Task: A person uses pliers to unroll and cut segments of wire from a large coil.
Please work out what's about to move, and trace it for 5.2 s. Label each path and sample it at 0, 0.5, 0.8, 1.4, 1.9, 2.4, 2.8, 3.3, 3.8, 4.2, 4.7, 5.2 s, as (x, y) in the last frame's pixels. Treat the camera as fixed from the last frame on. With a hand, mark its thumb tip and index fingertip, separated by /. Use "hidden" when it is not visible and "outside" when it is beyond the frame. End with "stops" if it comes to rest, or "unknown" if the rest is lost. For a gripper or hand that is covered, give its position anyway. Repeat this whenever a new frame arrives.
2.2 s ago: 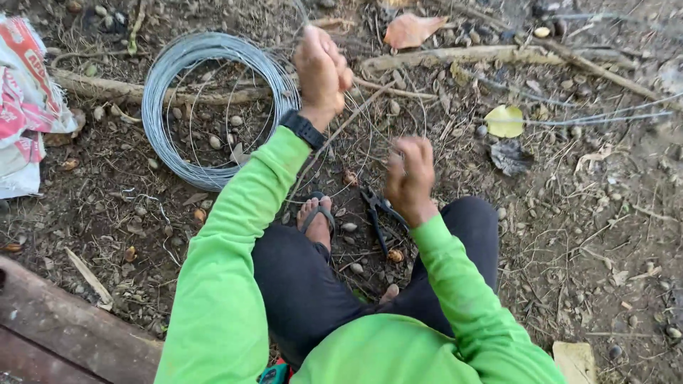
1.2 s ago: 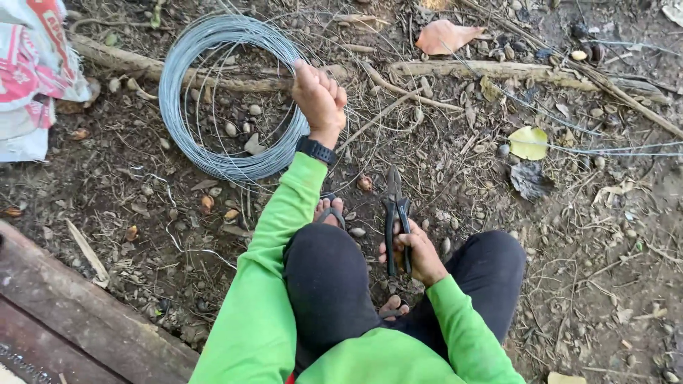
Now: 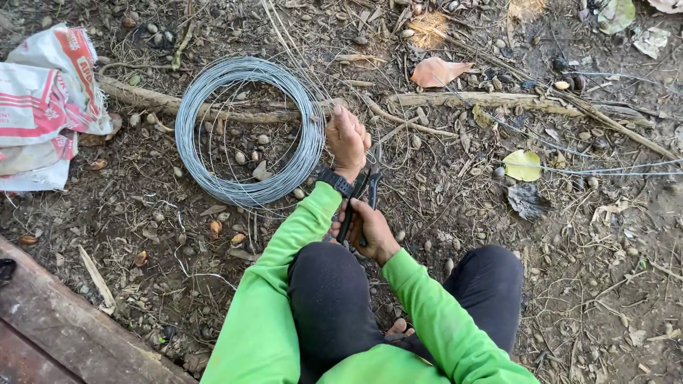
black-handled cutting pliers: (366, 192) (375, 194) (377, 194) (389, 253) (389, 253) (389, 253) (389, 253) (389, 253) (389, 253) (376, 246) (399, 256) (390, 213)
bunch of thin wire strands: (326, 98) (325, 108) (329, 107) (330, 175) (395, 169) (414, 190) (422, 212) (444, 198) (404, 124) (352, 137) (331, 135) (349, 139)
left hand: (337, 107)/(350, 131) (329, 113)/(344, 132) (338, 115)/(349, 136) (305, 182)/(304, 185) (300, 188)/(282, 198) (406, 200)/(387, 195) (405, 216)/(373, 210) (430, 218)/(427, 224) (396, 122)/(391, 129) (357, 150)/(353, 165) (334, 143)/(326, 152) (342, 151)/(339, 157)
right hand: (354, 200)/(344, 207) (362, 211)/(362, 221) (360, 213)/(362, 218) (476, 155)/(508, 130) (486, 186)/(502, 190) (433, 196)/(445, 198) (442, 227)/(452, 214) (455, 204)/(463, 200) (427, 187)/(431, 201) (378, 269)/(383, 257) (400, 250)/(402, 256) (416, 244)/(406, 227)

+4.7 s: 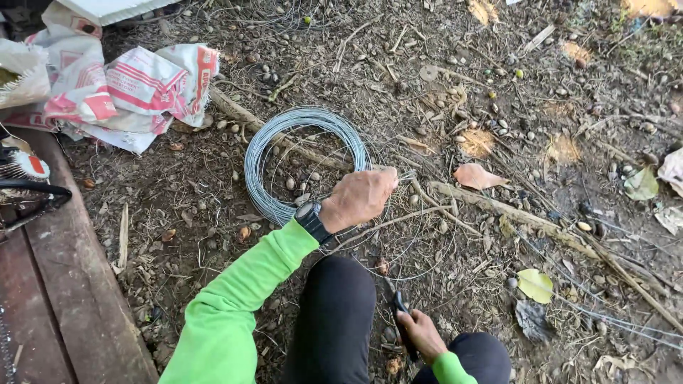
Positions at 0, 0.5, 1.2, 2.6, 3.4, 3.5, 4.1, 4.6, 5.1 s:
black-handled cutting pliers: (401, 315) (423, 245) (423, 239) (418, 241) (412, 235) (412, 234) (406, 280) (397, 315) (397, 315)
bunch of thin wire strands: (395, 177) (403, 188) (398, 191) (401, 192) (397, 194) (397, 193) (383, 182) (422, 203) (399, 187)
left hand: (395, 183)/(386, 188) (395, 195)/(391, 198) (396, 196)/(389, 201) (378, 178)/(378, 171) (389, 195)/(385, 198) (390, 196)/(386, 198) (376, 180)/(371, 187) (417, 220)/(408, 216) (349, 178)/(338, 179)
right hand: (401, 314)/(400, 322) (430, 291)/(424, 276) (432, 284)/(419, 262) (422, 277)/(411, 253) (419, 264)/(410, 253) (417, 263)/(410, 253) (411, 306)/(410, 302) (431, 225)/(430, 198) (462, 222)/(460, 225)

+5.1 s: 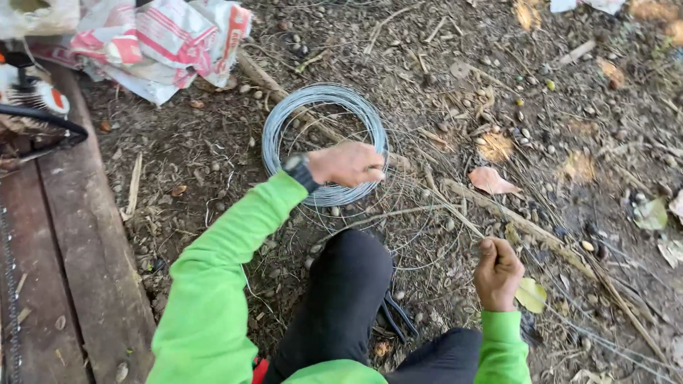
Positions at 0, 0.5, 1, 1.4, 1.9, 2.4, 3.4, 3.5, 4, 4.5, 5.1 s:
bunch of thin wire strands: (427, 192) (442, 190) (439, 175) (406, 204) (426, 201) (430, 195) (425, 196) (414, 220) (428, 177) (440, 167) (377, 175)
left hand: (379, 172)/(366, 171) (414, 191)/(436, 162) (427, 170)/(451, 136) (401, 187)/(425, 145) (403, 138)/(395, 135) (409, 173)/(395, 167) (402, 171)/(385, 159) (393, 180)/(382, 163) (395, 125)/(387, 121) (374, 113)/(383, 94) (296, 79)/(292, 74)
right hand: (484, 239)/(480, 242) (482, 228)/(481, 231) (458, 240)/(450, 244) (436, 263)/(445, 271) (491, 288)/(501, 298) (497, 262)/(496, 261) (475, 257)/(488, 279) (468, 284)/(493, 303) (496, 258)/(493, 288) (521, 258)/(527, 258) (435, 241)/(442, 247)

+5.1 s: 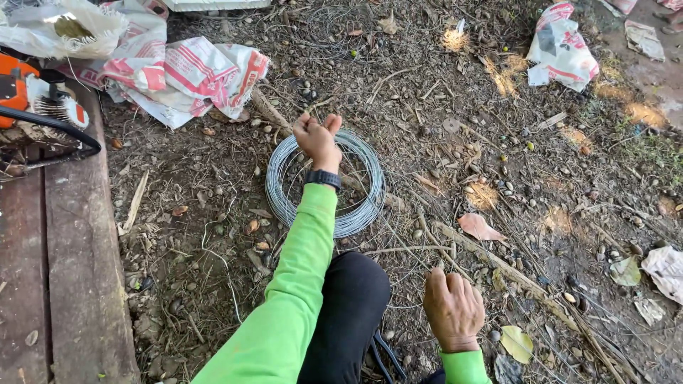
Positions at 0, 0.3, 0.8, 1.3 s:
bunch of thin wire strands: (379, 208) (393, 198) (415, 196) (420, 199)
left hand: (312, 119)/(308, 114) (318, 110)/(329, 114) (369, 112)/(382, 120) (385, 94)/(394, 108)
right hand: (430, 272)/(436, 278) (439, 278)/(437, 297) (460, 277)/(458, 295) (453, 287)/(451, 304)

